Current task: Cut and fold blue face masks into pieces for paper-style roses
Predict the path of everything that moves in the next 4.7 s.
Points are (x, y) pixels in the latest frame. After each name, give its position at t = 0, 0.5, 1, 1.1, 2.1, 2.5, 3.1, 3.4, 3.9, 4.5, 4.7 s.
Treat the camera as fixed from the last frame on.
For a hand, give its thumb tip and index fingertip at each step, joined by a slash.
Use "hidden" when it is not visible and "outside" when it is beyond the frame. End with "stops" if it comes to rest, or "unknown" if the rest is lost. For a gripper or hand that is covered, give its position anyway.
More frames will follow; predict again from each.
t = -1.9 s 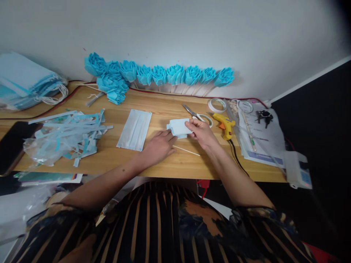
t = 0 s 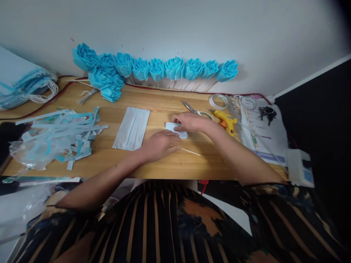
stack of folded blue mask pieces: (175, 129) (178, 122) (178, 121) (178, 120) (177, 120) (177, 121) (178, 122) (178, 120) (179, 122) (178, 121) (182, 123)
left hand: (178, 146)/(180, 142) (173, 127)/(178, 109) (172, 124)/(176, 115) (174, 122)/(174, 114) (175, 125)/(174, 112) (174, 124)/(173, 120) (176, 124)/(172, 125) (180, 122)/(177, 119) (182, 124)/(177, 121) (179, 122)/(173, 120) (180, 122)/(174, 121)
right hand: (176, 130)/(174, 126) (181, 124)/(177, 121) (180, 127)/(180, 116) (180, 126)/(181, 114) (179, 127)/(179, 114) (180, 126)/(184, 127) (177, 128)/(179, 125) (181, 122)/(181, 124) (183, 123)/(182, 121) (178, 126)/(179, 116) (180, 123)/(181, 120)

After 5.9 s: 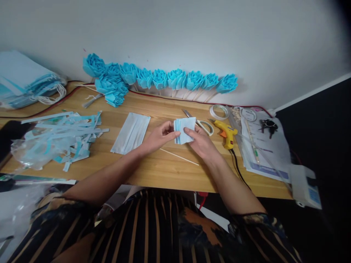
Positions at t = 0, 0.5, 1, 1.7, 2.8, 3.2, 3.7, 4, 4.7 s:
stack of folded blue mask pieces: (185, 130) (186, 129) (185, 130) (179, 130) (177, 131) (180, 131) (179, 134) (180, 135) (177, 134)
left hand: (182, 132)/(177, 132) (179, 130)/(174, 134) (179, 129)/(173, 134) (173, 132)/(172, 130) (176, 133)/(172, 133) (182, 132)/(177, 131) (175, 133)/(179, 135) (173, 135)/(179, 140) (176, 132)/(172, 135)
right hand: (183, 128)/(179, 125) (184, 127)/(180, 124) (183, 128)/(180, 125) (180, 133)/(180, 131) (179, 135)/(185, 135) (182, 132)/(183, 130) (190, 128)/(183, 126) (181, 134)/(179, 134) (179, 134)/(179, 135)

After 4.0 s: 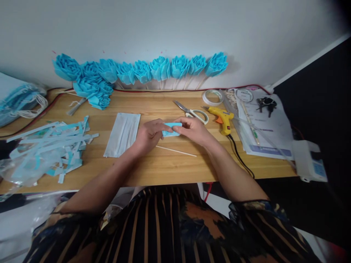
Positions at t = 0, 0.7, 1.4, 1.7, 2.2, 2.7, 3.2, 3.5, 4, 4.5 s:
stack of folded blue mask pieces: (172, 129) (169, 129) (170, 128) (168, 128) (168, 128) (172, 126) (176, 117) (175, 118) (174, 119) (171, 120)
left hand: (164, 130)/(171, 135) (168, 127)/(164, 130) (168, 126)/(166, 127) (166, 124)/(164, 129) (165, 124)/(164, 127) (165, 119)/(170, 123) (164, 118)/(170, 116) (163, 116)/(169, 114) (165, 117)/(170, 117) (164, 117)/(164, 121)
right hand: (172, 128)/(171, 127) (170, 128)/(171, 129) (170, 123)/(176, 132) (169, 124)/(177, 134) (169, 125)/(171, 129) (172, 122)/(175, 126) (180, 113)/(179, 120) (179, 113)/(180, 121) (175, 112)/(181, 121) (174, 114)/(178, 123)

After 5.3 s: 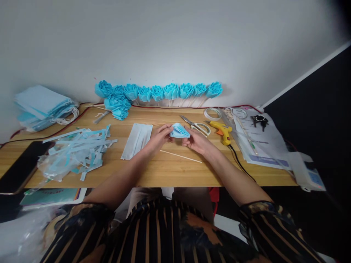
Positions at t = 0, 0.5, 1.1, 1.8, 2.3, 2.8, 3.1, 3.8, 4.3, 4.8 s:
left hand: (175, 128)/(175, 129) (169, 120)/(176, 127) (177, 132)/(174, 134) (175, 135)/(172, 136) (175, 134)/(171, 138) (175, 135)/(171, 138) (175, 136)/(172, 138) (171, 123)/(175, 135) (172, 123)/(181, 131) (176, 132)/(176, 133)
right hand: (182, 125)/(185, 133) (183, 127)/(181, 132) (181, 133)/(178, 129) (178, 135)/(180, 139) (178, 137)/(179, 138) (177, 136)/(178, 139) (177, 139)/(180, 141) (182, 130)/(179, 128) (189, 121)/(180, 129) (182, 131)/(179, 128)

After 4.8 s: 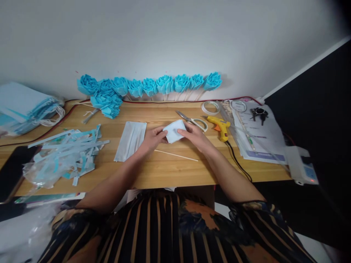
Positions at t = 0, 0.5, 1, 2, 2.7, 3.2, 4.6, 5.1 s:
flat pale blue face mask: (131, 141) (131, 141) (131, 141) (131, 141) (131, 141) (131, 141) (132, 139) (121, 121)
left hand: (171, 131)/(171, 131) (166, 127)/(164, 121) (164, 125)/(162, 118) (163, 130)/(164, 123) (164, 134)/(168, 127) (162, 135)/(169, 129) (138, 142)/(137, 144) (120, 121)/(120, 126)
right hand: (177, 130)/(174, 126) (178, 133)/(176, 123) (185, 123)/(182, 125) (187, 123)/(186, 130) (186, 124)/(188, 131) (182, 127)/(187, 137) (184, 129)/(188, 139) (177, 155)/(179, 152)

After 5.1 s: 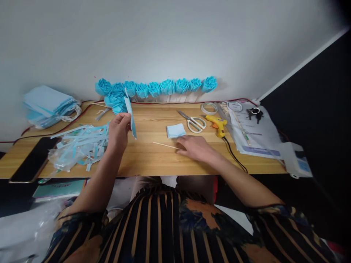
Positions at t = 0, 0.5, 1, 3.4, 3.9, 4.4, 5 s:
flat pale blue face mask: (131, 115) (147, 107) (186, 113) (171, 126) (173, 130) (167, 114) (149, 106)
left hand: (130, 115)/(129, 119) (145, 106)/(144, 112) (180, 131)/(180, 133) (173, 124)/(173, 129) (168, 118)/(172, 126) unknown
right hand: (178, 147)/(180, 145) (189, 149)/(190, 150) (183, 120)/(181, 117) unknown

